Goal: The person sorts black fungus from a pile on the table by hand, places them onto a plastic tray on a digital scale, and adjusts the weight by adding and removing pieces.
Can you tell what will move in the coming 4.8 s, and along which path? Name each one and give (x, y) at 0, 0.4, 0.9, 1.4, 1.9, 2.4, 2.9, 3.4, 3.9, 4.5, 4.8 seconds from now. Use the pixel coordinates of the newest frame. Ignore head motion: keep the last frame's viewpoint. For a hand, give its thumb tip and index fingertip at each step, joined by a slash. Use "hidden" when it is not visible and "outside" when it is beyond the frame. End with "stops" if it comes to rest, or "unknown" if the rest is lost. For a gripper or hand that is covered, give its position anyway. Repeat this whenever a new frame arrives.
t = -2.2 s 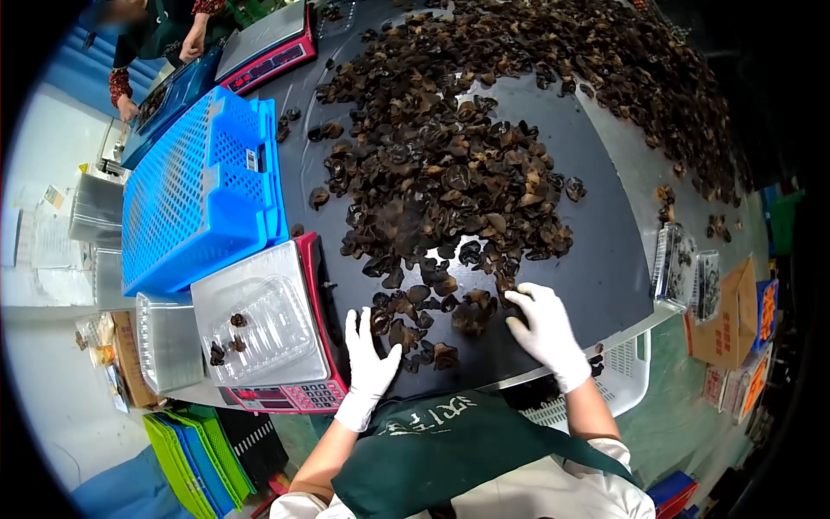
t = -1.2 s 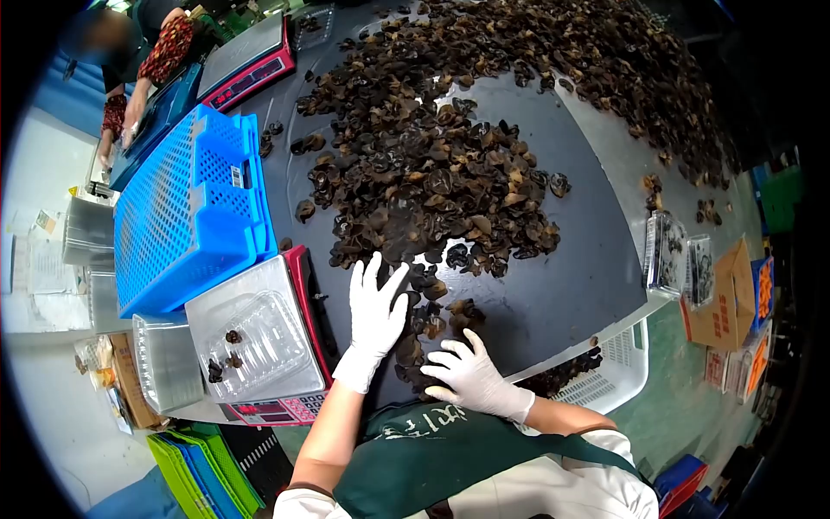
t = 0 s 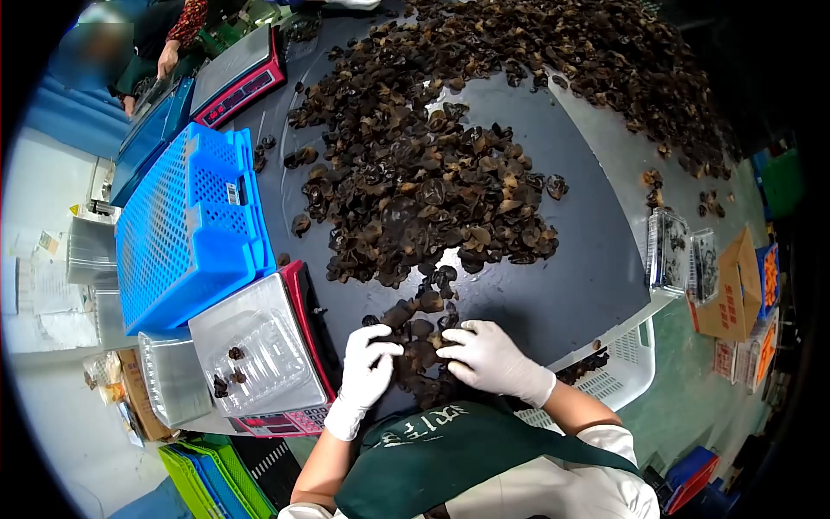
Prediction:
bunch of black fungus: (420, 348) (419, 351) (428, 351) (428, 351) (441, 350) (442, 355) (429, 356) (410, 360) (437, 328) (235, 357) (250, 367)
left hand: (387, 357)/(396, 350) (396, 328)/(407, 318) (381, 377)/(375, 358) (369, 364)/(357, 343) (415, 328)/(420, 312) (413, 336)/(412, 323) (379, 302)/(369, 279) (417, 381)/(420, 356) (318, 390)/(298, 376) (255, 370)/(235, 357) (285, 382)/(235, 347)
right hand: (450, 366)/(444, 354) (433, 348)/(420, 330) (468, 300)/(465, 293) (523, 375)/(514, 371) (484, 338)/(481, 334) (479, 325)/(474, 317) (476, 388)/(462, 331) (432, 376)/(412, 352) (441, 287)/(426, 292) (236, 347)/(229, 332) (274, 383)/(246, 343)

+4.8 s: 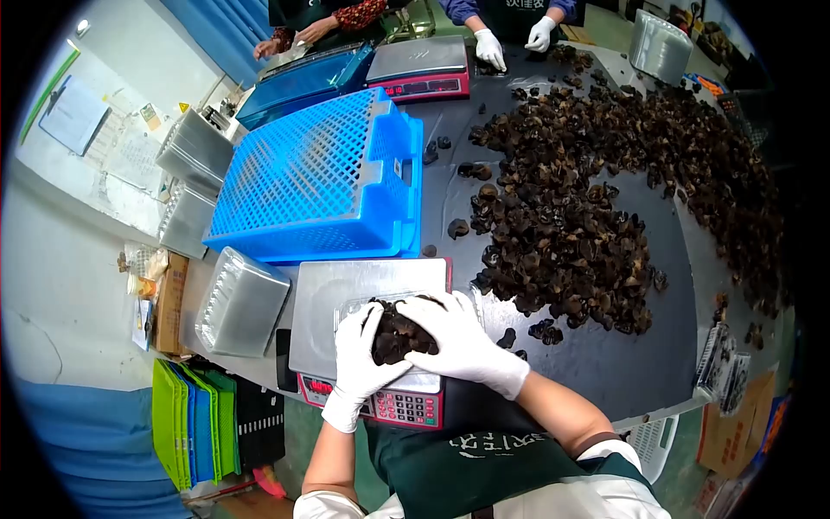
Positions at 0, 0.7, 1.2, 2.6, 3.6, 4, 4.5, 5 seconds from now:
clear plastic tray: (396, 331) (396, 331) (396, 331) (373, 323) (291, 151) stops
bunch of black fungus: (397, 332) (392, 324) (384, 325) (372, 321) (289, 149) stops
left hand: (410, 360)/(382, 308) (381, 366)/(342, 298) (476, 401)/(484, 376) (310, 351)/(311, 340) (230, 251)/(230, 246) (222, 304)/(223, 306) (216, 297)/(220, 304) (210, 297)/(207, 292)
right hand: (413, 356)/(405, 308) (418, 357)/(429, 293) (518, 363)/(533, 323) (443, 331)/(436, 294) (518, 292)/(511, 279) (608, 325)/(602, 314) (542, 417)/(538, 406) (525, 295)/(521, 287)

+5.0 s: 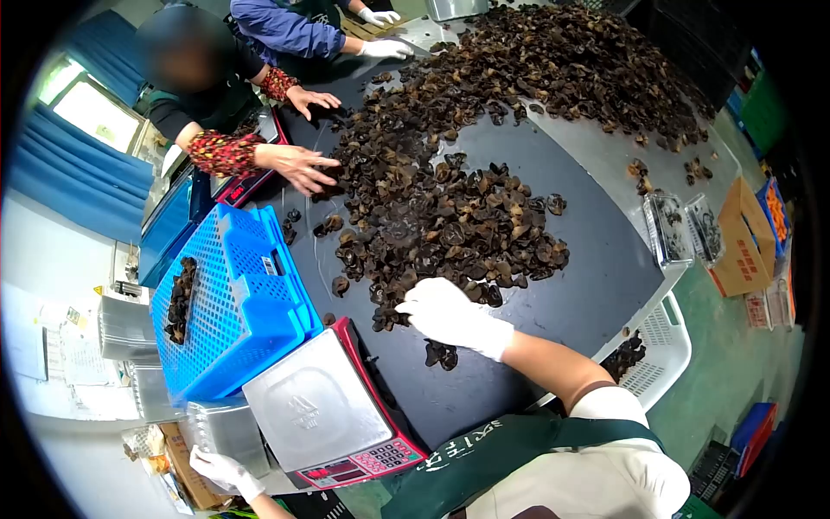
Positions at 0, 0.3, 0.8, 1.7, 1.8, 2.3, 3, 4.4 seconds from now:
clear plastic tray: (227, 435) (313, 411) stops
bunch of black fungus: hidden hidden (463, 341) (477, 352) (474, 348) (484, 349) (474, 352) (478, 368)
left hand: (195, 449)/(192, 446) (318, 452)/(318, 445) (438, 347)/(420, 320) (467, 371)/(464, 360) (452, 359)/(453, 354) (453, 337)/(458, 326) (429, 373)/(420, 358) (486, 396)/(466, 352)
right hand: (411, 318)/(404, 313) (378, 320)/(381, 316) (454, 323)/(448, 281) (492, 393)/(477, 369) (498, 358)/(488, 347) (490, 296)/(490, 294) (546, 374)/(537, 369) (490, 394)/(474, 337)

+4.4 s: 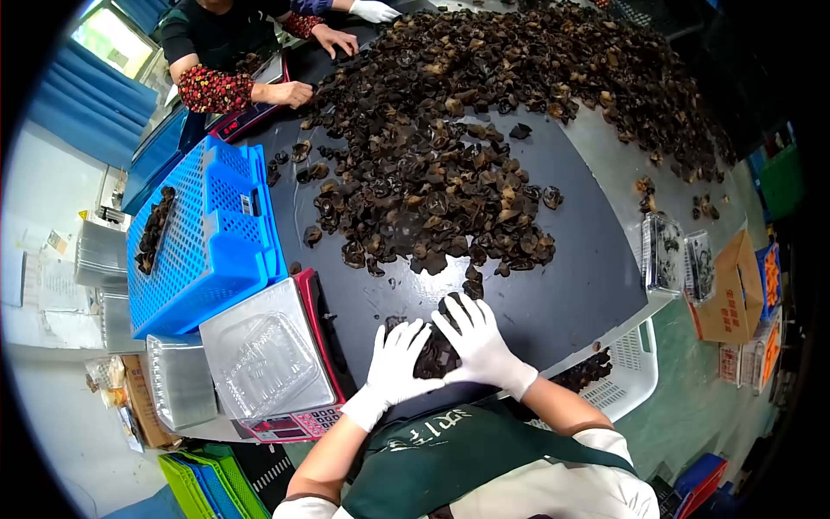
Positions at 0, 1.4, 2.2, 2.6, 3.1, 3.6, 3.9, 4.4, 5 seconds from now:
bunch of black fungus: (436, 348) (253, 376) (265, 363) stops
few black fungus pieces: hidden hidden hidden hidden (400, 354) (410, 357) (438, 291) (434, 309) (393, 362)
left hand: (439, 379)/(427, 329) (280, 393)/(230, 361) (384, 397)/(377, 371) (393, 342)/(397, 321) (394, 359)/(397, 338) (410, 364)/(414, 351) (458, 293)/(448, 288) (443, 305)/(441, 295) (397, 358)/(392, 350)
right hand: (443, 378)/(438, 315) (259, 388)/(248, 361) (415, 280)/(415, 271) (539, 305)/(515, 317) (441, 332)/(443, 303) (449, 394)/(455, 389) (492, 321)/(495, 317) (473, 273)/(479, 258) (468, 282)/(478, 277)

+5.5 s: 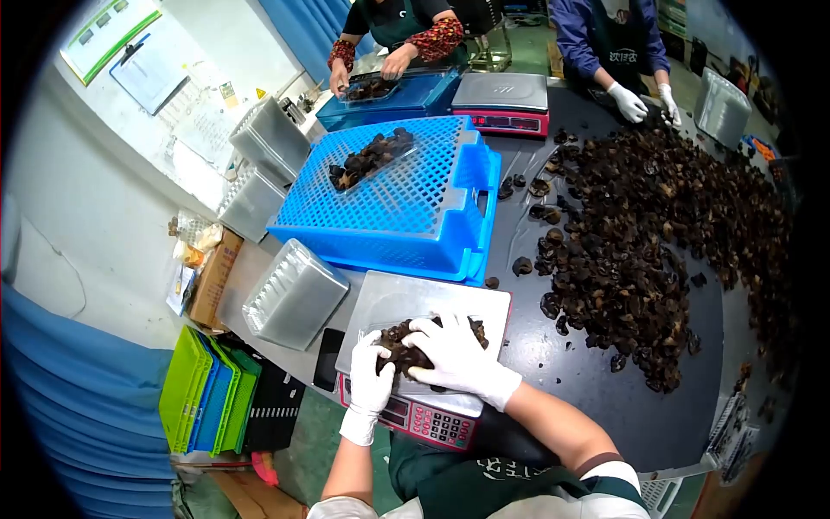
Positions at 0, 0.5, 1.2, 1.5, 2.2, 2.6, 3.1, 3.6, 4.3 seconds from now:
black fungus piece: hidden hidden hidden hidden hidden hidden hidden (556, 315) (564, 402)
left hand: (387, 366)/(384, 354) (431, 388)/(413, 323) (371, 370)/(346, 329) (324, 361)/(311, 339) (426, 377)/(398, 327) (325, 355)/(311, 336) (355, 356)/(349, 336) (502, 405)/(505, 383) (548, 398)/(559, 382)
right hand: (413, 369)/(416, 342) (442, 375)/(429, 322) (544, 310)/(543, 302) (549, 311)/(544, 304) (422, 348)/(428, 343) (585, 462)/(574, 460) (592, 373)/(594, 370) (562, 321)/(559, 314) (570, 389)/(560, 371)

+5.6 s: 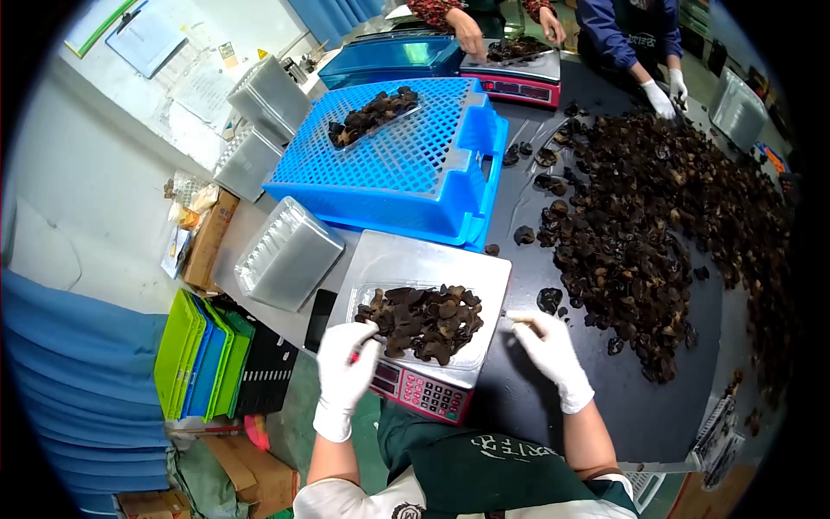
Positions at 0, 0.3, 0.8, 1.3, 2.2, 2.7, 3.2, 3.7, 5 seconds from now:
clear plastic tray: (418, 323) (418, 323) (418, 323) (418, 323) (421, 327) (413, 220) (395, 145) (396, 137) (396, 137)
clear plastic tray: hidden hidden hidden hidden hidden hidden hidden (275, 243) (461, 325)
bunch of black fungus: (419, 323) (419, 323) (419, 323) (419, 323) (420, 324) (412, 214) (394, 142) (395, 134) (395, 134)
left hand: (371, 346)/(370, 327) (434, 365)/(438, 352) (423, 329)/(434, 313) (338, 328)/(339, 308) (354, 344)/(353, 330) (351, 247)/(351, 237) (357, 180)/(350, 175) (287, 248)/(284, 250) (520, 359)/(527, 340)
right hand: (515, 329)/(510, 316) (497, 342)/(494, 327) (553, 299)/(546, 285) (483, 338)/(485, 310) (490, 345)/(493, 318) (483, 220)/(484, 200) (492, 228)/(489, 214) (581, 346)/(573, 337) (661, 372)/(666, 361)

